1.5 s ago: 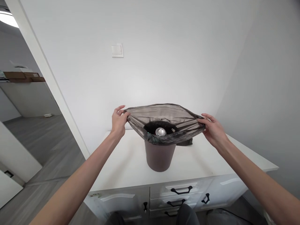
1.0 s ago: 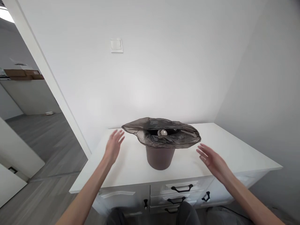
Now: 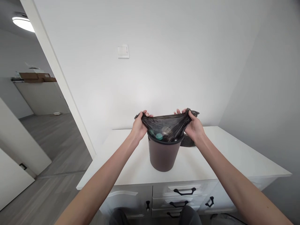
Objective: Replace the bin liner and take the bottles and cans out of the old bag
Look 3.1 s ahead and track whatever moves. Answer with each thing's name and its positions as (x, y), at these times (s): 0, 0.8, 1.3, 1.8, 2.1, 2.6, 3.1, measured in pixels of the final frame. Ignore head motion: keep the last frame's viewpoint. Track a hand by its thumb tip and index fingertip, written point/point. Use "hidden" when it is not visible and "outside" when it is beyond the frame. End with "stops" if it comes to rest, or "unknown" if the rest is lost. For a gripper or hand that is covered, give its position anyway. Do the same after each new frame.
filled translucent black bin bag: (165, 127) (162, 130) (166, 128) (172, 130) (171, 134) (169, 130) (163, 133)
left hand: (143, 109)/(147, 112) (158, 109)/(163, 111) (173, 127)/(163, 103) (168, 127)/(170, 123) (167, 125)/(171, 128) (168, 112)/(170, 125) (162, 118)/(161, 121)
right hand: (187, 108)/(184, 111) (160, 119)/(160, 118) (161, 111)/(155, 120) (172, 113)/(171, 123) (179, 127)/(177, 129) (176, 118)/(174, 119) (171, 131)/(169, 128)

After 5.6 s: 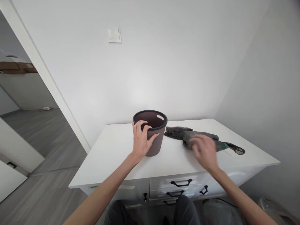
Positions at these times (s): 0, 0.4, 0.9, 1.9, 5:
empty translucent black bin liner: (176, 133) (174, 135) (175, 178) outside (139, 129)
left hand: (157, 133)/(152, 130) (144, 151)/(143, 143) (174, 164)/(167, 151) (162, 140)/(155, 153) (109, 105)/(113, 113)
right hand: (198, 147)/(193, 141) (167, 145)/(167, 141) (186, 159)/(182, 153) (204, 165)/(197, 163) unknown

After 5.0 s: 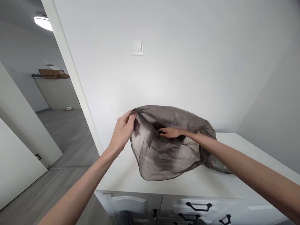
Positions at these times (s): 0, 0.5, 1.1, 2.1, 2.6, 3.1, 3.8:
mauve plastic waste bin: (167, 150) (167, 150) (167, 150) (167, 150) (192, 131) (202, 133) (206, 133)
empty translucent black bin liner: (168, 142) (170, 135) (167, 131) (167, 140) (192, 123) (204, 127) (207, 128)
left hand: (136, 114)/(140, 121) (142, 114)/(142, 111) (144, 128)/(144, 127) (139, 167)/(138, 159) (139, 167)/(137, 159) (139, 167)/(137, 159) (139, 172)/(138, 162)

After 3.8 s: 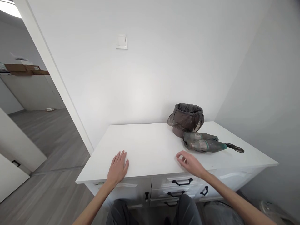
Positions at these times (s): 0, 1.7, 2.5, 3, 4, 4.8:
filled translucent black bin bag: (204, 142) (197, 144) (172, 145) (175, 149) (182, 162) (176, 157)
left hand: (128, 162)/(127, 153) (129, 166)/(129, 156) (158, 157)/(160, 156) (159, 161)/(162, 158) (169, 183)/(173, 170) (154, 155)/(158, 151)
right hand: (179, 157)/(178, 156) (214, 152)/(210, 149) (164, 154)/(162, 150) (167, 161)/(170, 160) (183, 147)/(185, 145) (182, 147)/(181, 142)

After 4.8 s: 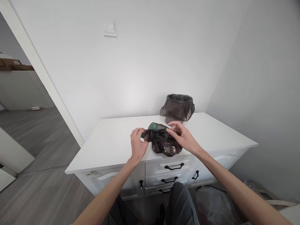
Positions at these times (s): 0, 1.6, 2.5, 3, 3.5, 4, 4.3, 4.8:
filled translucent black bin bag: (164, 139) (150, 137) (144, 141) (142, 140) (139, 137) (138, 139) stops
clear bottle with teal cap: hidden hidden (141, 134) (142, 130) (118, 124) (97, 127) (100, 126) (100, 126)
left hand: (143, 141)/(147, 136) (132, 135)/(130, 136) (135, 140)/(137, 138) (142, 135)/(143, 127) (115, 132)/(113, 121) (98, 127)/(91, 122) (104, 125)/(95, 115) (113, 122)/(111, 114)
right hand: (169, 129)/(169, 126) (169, 122)/(163, 124) (157, 128)/(155, 132) (156, 128)/(153, 130) (154, 126)/(152, 129) (152, 127)/(151, 131) stops

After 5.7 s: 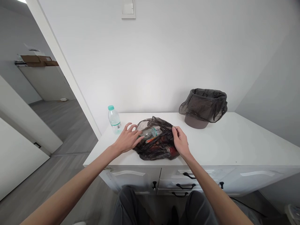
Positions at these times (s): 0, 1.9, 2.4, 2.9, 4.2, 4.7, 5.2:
filled translucent black bin bag: (156, 140) (153, 146) (161, 149) (163, 147) (155, 148) (160, 145) (167, 140)
clear bottle with teal cap: (150, 133) (107, 128) stops
red and orange drink can: hidden hidden (154, 152) (152, 148) (100, 151) (102, 147) (102, 147)
left hand: (143, 138)/(144, 135) (117, 132)/(113, 125) (150, 161)/(152, 160) (157, 149)/(150, 137) (106, 149)/(93, 137) (145, 155)/(146, 152) (178, 137)/(172, 134)
right hand: (174, 127)/(171, 132) (178, 131)/(175, 136) (187, 147)/(182, 147) (179, 151)/(175, 150) (182, 143)/(180, 142) (185, 141)/(182, 141) (196, 139)/(191, 136)

